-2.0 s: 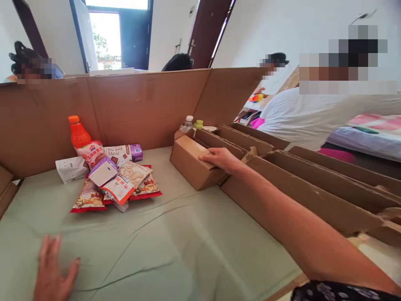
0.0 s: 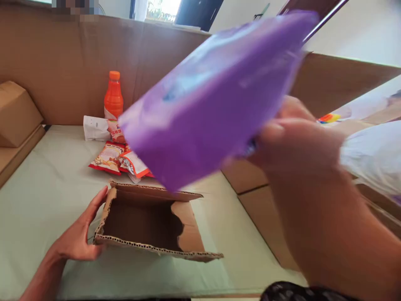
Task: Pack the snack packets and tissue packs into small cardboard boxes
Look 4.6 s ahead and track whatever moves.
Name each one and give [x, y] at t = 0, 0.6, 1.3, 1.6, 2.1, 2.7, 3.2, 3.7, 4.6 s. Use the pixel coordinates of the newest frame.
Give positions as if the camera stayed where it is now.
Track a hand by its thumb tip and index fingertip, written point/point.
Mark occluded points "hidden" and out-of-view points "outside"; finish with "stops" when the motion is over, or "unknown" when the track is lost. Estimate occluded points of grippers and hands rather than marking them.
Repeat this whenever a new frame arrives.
small cardboard box: [150, 222] [140, 220] [151, 225] [155, 226] [157, 221] [165, 217] [161, 219] [83, 230] [5, 129]
purple tissue pack: [216, 100] [135, 226] [137, 221] [140, 218] [147, 221] [148, 209] hidden hidden hidden
left hand: [108, 241]/[103, 189] [109, 244]/[100, 191] [111, 252]/[101, 194] [105, 262]/[101, 194] [111, 247]/[104, 191] [118, 227]/[110, 195] [115, 249]/[127, 210] [41, 276]/[43, 240] unknown
right hand: [220, 129]/[192, 108] [152, 230]/[153, 228] [151, 230]/[136, 208] [150, 231]/[137, 207] [161, 226]/[163, 212] [220, 237]/[199, 179] [198, 261]/[187, 205] [131, 226]/[117, 193] [22, 198]/[15, 183]

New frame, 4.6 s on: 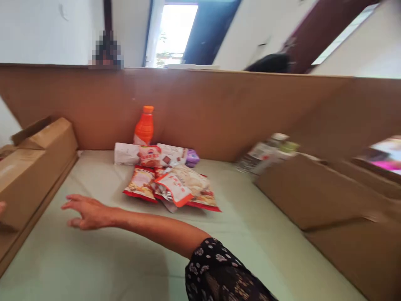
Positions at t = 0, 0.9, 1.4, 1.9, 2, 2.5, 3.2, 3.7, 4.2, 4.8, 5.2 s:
small cardboard box: [357, 255] outside [237, 260] [202, 249] [205, 248] [201, 242] [206, 248] stops
orange and beige snack packets: [182, 184] [182, 184] [182, 184] [178, 181] [176, 179] [250, 153] [182, 158] [131, 167] [154, 159] [137, 160] [177, 143]
white snack pouch: hidden hidden hidden hidden hidden [206, 179] [206, 179] [180, 174] [230, 185] [163, 190] [175, 183]
right hand: [66, 224]/[60, 206] outside outside [207, 189]/[190, 175] [194, 184]/[178, 177] [273, 149]/[274, 162] [248, 130]/[219, 134] [192, 181]/[177, 178] [235, 171]/[246, 178] [160, 168]/[154, 165] [251, 147]/[206, 141]

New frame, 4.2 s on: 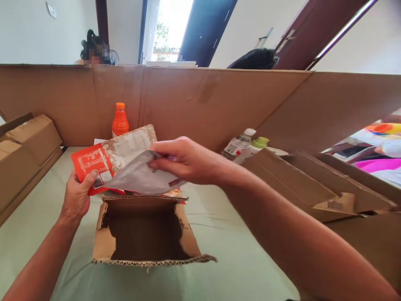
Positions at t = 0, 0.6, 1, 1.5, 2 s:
orange and beige snack packets: [113, 155] [86, 156] [117, 141] [161, 156] [146, 158]
white snack pouch: [143, 176] [105, 181] [104, 174] [115, 169] [119, 172]
left hand: [97, 169]/[91, 165] [92, 180]/[82, 166] [78, 171]/[73, 163] [87, 162]/[89, 160] [103, 181]/[87, 175]
right hand: [152, 164]/[160, 170] [100, 162]/[96, 159] [151, 144]/[141, 139] [167, 172]/[168, 189] [161, 171]/[166, 176]

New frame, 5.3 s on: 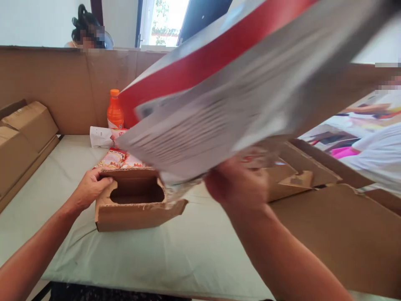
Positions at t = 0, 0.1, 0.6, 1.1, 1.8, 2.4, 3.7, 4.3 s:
small cardboard box: [135, 201] [136, 205] [143, 202] [142, 203] [143, 199] [141, 203] stops
orange and beige snack packets: [213, 63] [123, 125] [130, 194] [127, 196] [133, 188] [128, 199] [134, 188] [134, 188]
white snack pouch: [213, 125] [132, 155] [141, 199] [139, 203] [140, 198] [135, 208] [140, 198] [140, 198]
left hand: [117, 177]/[120, 176] [117, 181]/[117, 182] [117, 181]/[118, 182] [116, 181]/[118, 182] [118, 176]/[120, 177] [115, 181]/[119, 181] [102, 226]/[105, 198] [109, 216]/[103, 189]
right hand: [215, 154]/[193, 165] [160, 171]/[162, 176] [153, 199]/[152, 202] [158, 203]/[149, 195] [168, 201]/[153, 197] [151, 200]/[149, 203] [190, 208]/[180, 197] [174, 223]/[164, 199]

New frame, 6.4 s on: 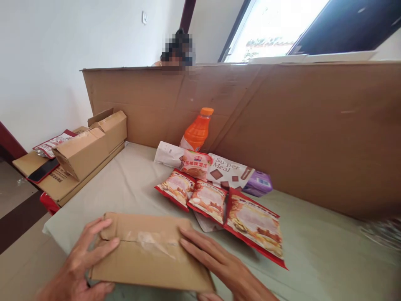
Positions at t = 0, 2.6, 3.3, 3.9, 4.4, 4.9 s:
small cardboard box: [150, 253] [130, 133] stops
small cardboard box: hidden hidden [247, 277] [218, 266] [222, 263] [285, 292]
red snack packet: [255, 224] [255, 224] [255, 224] [257, 207] [254, 204] outside
left hand: [105, 272]/[116, 242] [174, 192]/[157, 171] [177, 272]/[170, 202] [163, 260]/[164, 203] [173, 263]/[171, 204] [192, 290]/[237, 263]

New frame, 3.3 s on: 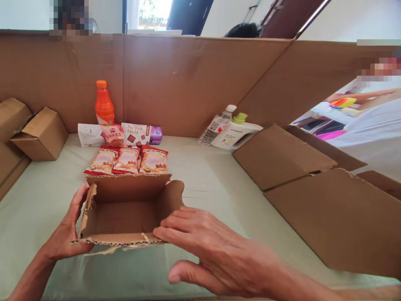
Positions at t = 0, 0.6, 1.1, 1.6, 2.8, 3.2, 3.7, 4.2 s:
small cardboard box: [128, 211] [128, 213] [128, 209] [131, 208] [136, 218] [135, 213] [140, 214] [135, 216]
red snack packet: [154, 161] [153, 159] [153, 158] [194, 134] [122, 209] [137, 207] stops
left hand: [97, 239]/[82, 188] [94, 236]/[82, 191] [98, 233]/[85, 189] [85, 247]/[91, 211] [92, 238]/[103, 242] [93, 236]/[105, 238] unknown
right hand: [165, 277]/[157, 248] [159, 174]/[150, 162] [157, 157]/[159, 157] [197, 140]/[206, 133] [141, 212]/[135, 211] [151, 151]/[153, 156] [154, 162]/[153, 163] [203, 246]/[167, 207]

